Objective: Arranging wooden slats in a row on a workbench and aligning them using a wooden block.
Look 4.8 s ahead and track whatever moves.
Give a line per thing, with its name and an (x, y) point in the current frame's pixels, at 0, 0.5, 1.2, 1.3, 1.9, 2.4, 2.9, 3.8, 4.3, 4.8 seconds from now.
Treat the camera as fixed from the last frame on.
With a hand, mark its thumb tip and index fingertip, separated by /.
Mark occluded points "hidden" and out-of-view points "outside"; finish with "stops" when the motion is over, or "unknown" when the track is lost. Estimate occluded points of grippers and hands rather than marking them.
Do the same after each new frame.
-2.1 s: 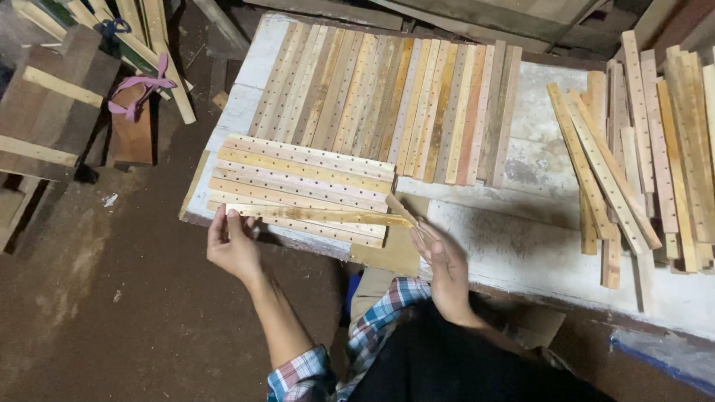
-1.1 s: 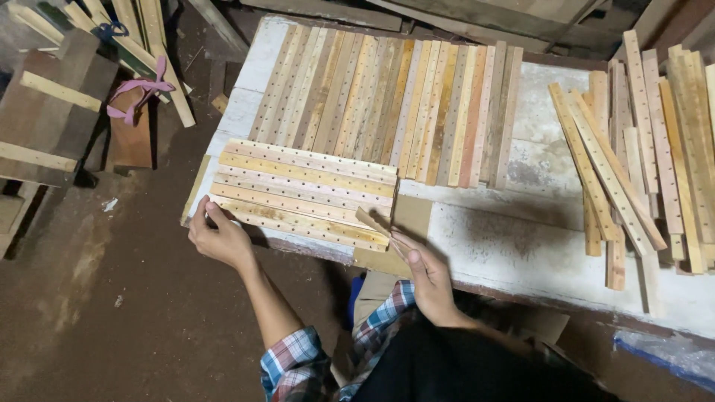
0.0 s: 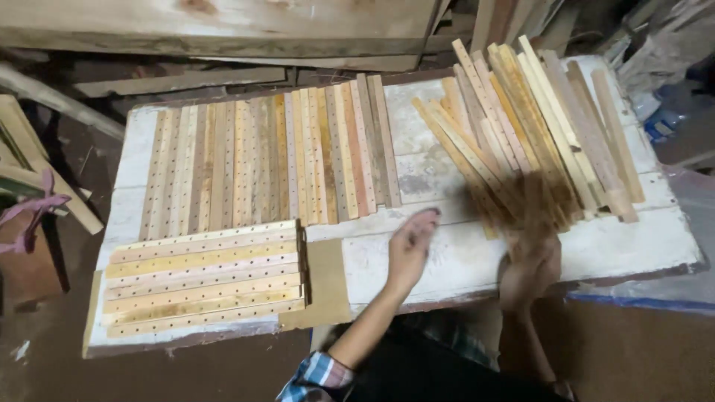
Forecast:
flat brown sanding block: (534, 207) (541, 205) (461, 153) (409, 160) (449, 163) (447, 165) (448, 164) (448, 160) (440, 159) (416, 169)
pale cream drilled slat: (475, 164) (472, 156) (401, 169) (387, 184) (394, 187) (387, 191) stops
left hand: (431, 226)/(435, 213) (512, 221)/(514, 209) (358, 193)/(345, 176) (331, 202)/(313, 189) (330, 204)/(325, 189) (318, 213)/(317, 207) (309, 214)/(308, 209) (308, 213)/(305, 207) (310, 213)/(307, 205) (311, 213)/(311, 202)
right hand: (545, 236)/(532, 230) (551, 228)/(532, 221) (472, 188)/(463, 168) (434, 187)/(427, 166) (450, 185)/(448, 168) (442, 185)/(444, 169) (441, 187)/(443, 170) (443, 186)/(447, 168) (439, 182)/(441, 165) (417, 193)/(415, 170)

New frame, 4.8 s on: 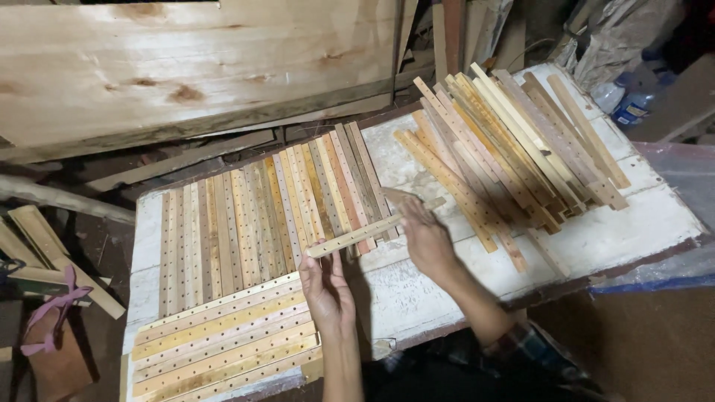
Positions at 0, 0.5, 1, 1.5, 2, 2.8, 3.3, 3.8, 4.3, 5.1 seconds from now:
flat brown sanding block: (402, 200) (419, 194) (343, 222) (303, 236) (360, 213) (332, 211) (412, 198) (404, 204) (431, 192) (302, 235)
right hand: (408, 221)/(402, 201) (422, 219)/(422, 200) (349, 248)/(341, 227) (334, 263)/(326, 241) (366, 242)/(360, 221) (357, 233)/(343, 217) (416, 225)/(414, 209) (417, 227)/(408, 211) (436, 216)/(433, 200) (315, 272)/(308, 249)

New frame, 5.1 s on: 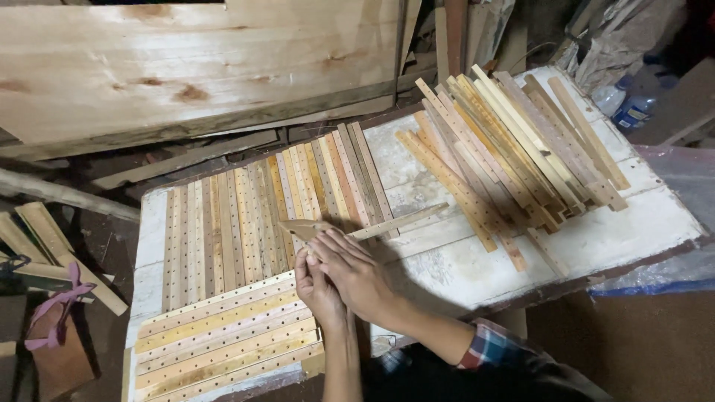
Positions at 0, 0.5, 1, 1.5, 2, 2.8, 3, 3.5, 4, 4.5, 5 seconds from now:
flat brown sanding block: (304, 230) (355, 218) (429, 193) (357, 206) (426, 196) (372, 215) (316, 234) (397, 206) (424, 199) (313, 230) (348, 216)
left hand: (312, 257)/(311, 249) (310, 262)/(308, 255) (303, 258)/(306, 256) (318, 258)/(309, 244) (317, 262)/(311, 250) (323, 268)/(313, 256) (323, 266)/(312, 254) (317, 269)/(308, 257) (318, 267)/(309, 256) (318, 262)/(310, 252) (319, 260)/(311, 250)
right hand: (316, 267)/(309, 244) (363, 234)/(338, 219) (434, 217)/(431, 201) (376, 230)/(362, 222) (431, 221)/(427, 205) (381, 246)/(372, 223) (334, 271)/(321, 247) (409, 240)/(399, 216) (435, 223)/(426, 205) (325, 271)/(316, 247) (357, 250)/(349, 228)

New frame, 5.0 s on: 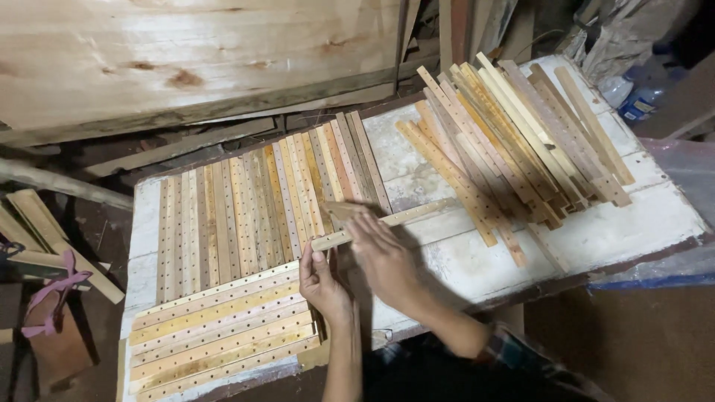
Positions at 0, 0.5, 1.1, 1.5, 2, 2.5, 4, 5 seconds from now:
flat brown sanding block: (344, 210) (432, 185) (386, 205) (314, 231) (361, 216) (434, 191) (424, 191) (420, 198)
left hand: (314, 255)/(306, 244) (325, 250)/(307, 241) (327, 262)/(315, 254) (335, 266)/(317, 254) (326, 266)/(320, 257) (325, 266)/(320, 258) (316, 260)/(309, 251) (321, 272)/(310, 261)
right hand: (353, 245)/(345, 222) (442, 212)/(435, 197) (409, 228)/(393, 215) (333, 272)/(320, 256) (375, 245)/(363, 227) (438, 218)/(435, 201) (433, 220)/(424, 198) (424, 223)/(421, 206)

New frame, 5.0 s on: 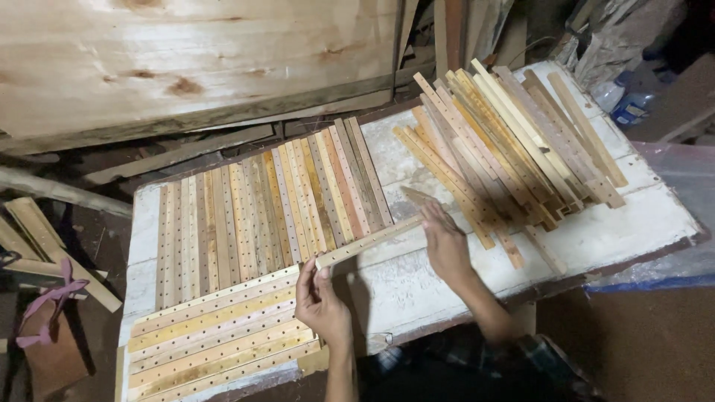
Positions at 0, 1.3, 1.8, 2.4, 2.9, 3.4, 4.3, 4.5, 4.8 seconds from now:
flat brown sanding block: (420, 199) (434, 190) (436, 187) (437, 188) (433, 188) (428, 190) (367, 269) (346, 309) (332, 319)
pale cream drilled slat: (380, 236) (381, 232) (380, 230) (381, 230) (379, 232) (376, 234) (265, 339) (255, 368) (243, 369)
left hand: (323, 272)/(311, 261) (328, 267)/(314, 257) (327, 266)/(314, 255) (329, 263)/(318, 253) (324, 265)/(313, 255) (324, 266)/(312, 255) (175, 383)/(153, 387) outside outside
right hand: (424, 223)/(421, 207) (436, 213)/(434, 198) (439, 205)/(433, 193) (440, 209)/(436, 196) (440, 212)/(436, 197) (439, 206)/(430, 197) (395, 276)/(384, 264) (378, 317)/(361, 306) (363, 327)/(347, 317)

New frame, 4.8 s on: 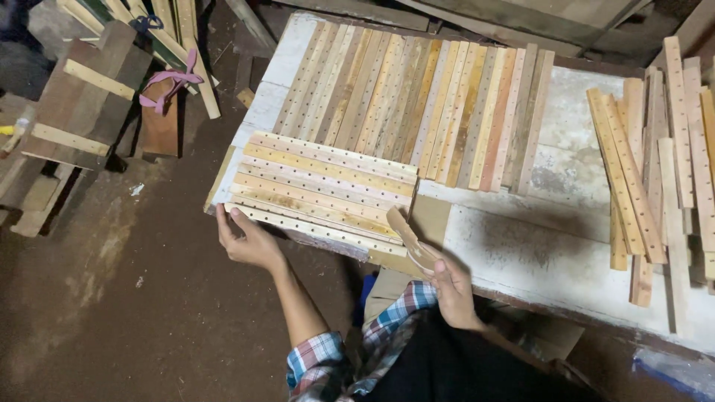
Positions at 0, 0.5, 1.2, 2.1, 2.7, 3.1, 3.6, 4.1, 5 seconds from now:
flat brown sanding block: (410, 239) (409, 235) (508, 228) (671, 226) (655, 198) (546, 190) (569, 187) (559, 188) (602, 211)
golden tan drilled slat: (614, 172) (614, 172) (614, 172) (630, 165) (519, 190) (526, 190) (524, 190) (522, 186) (499, 189)
left hand: (231, 210)/(216, 207) (231, 206)/(221, 197) (300, 210)/(277, 204) (648, 232)/(665, 219) (467, 188)/(456, 165) (470, 185)/(458, 163) (469, 189)/(462, 167) (464, 181)/(459, 160) (437, 181)/(433, 165)
right hand: (438, 263)/(423, 246) (434, 261)/(421, 241) (515, 268)/(512, 278) (689, 271)/(690, 251) (651, 222)/(671, 219) (539, 204)/(541, 185) (551, 216)/(526, 174) (535, 213)/(517, 172) (572, 235)/(570, 183)

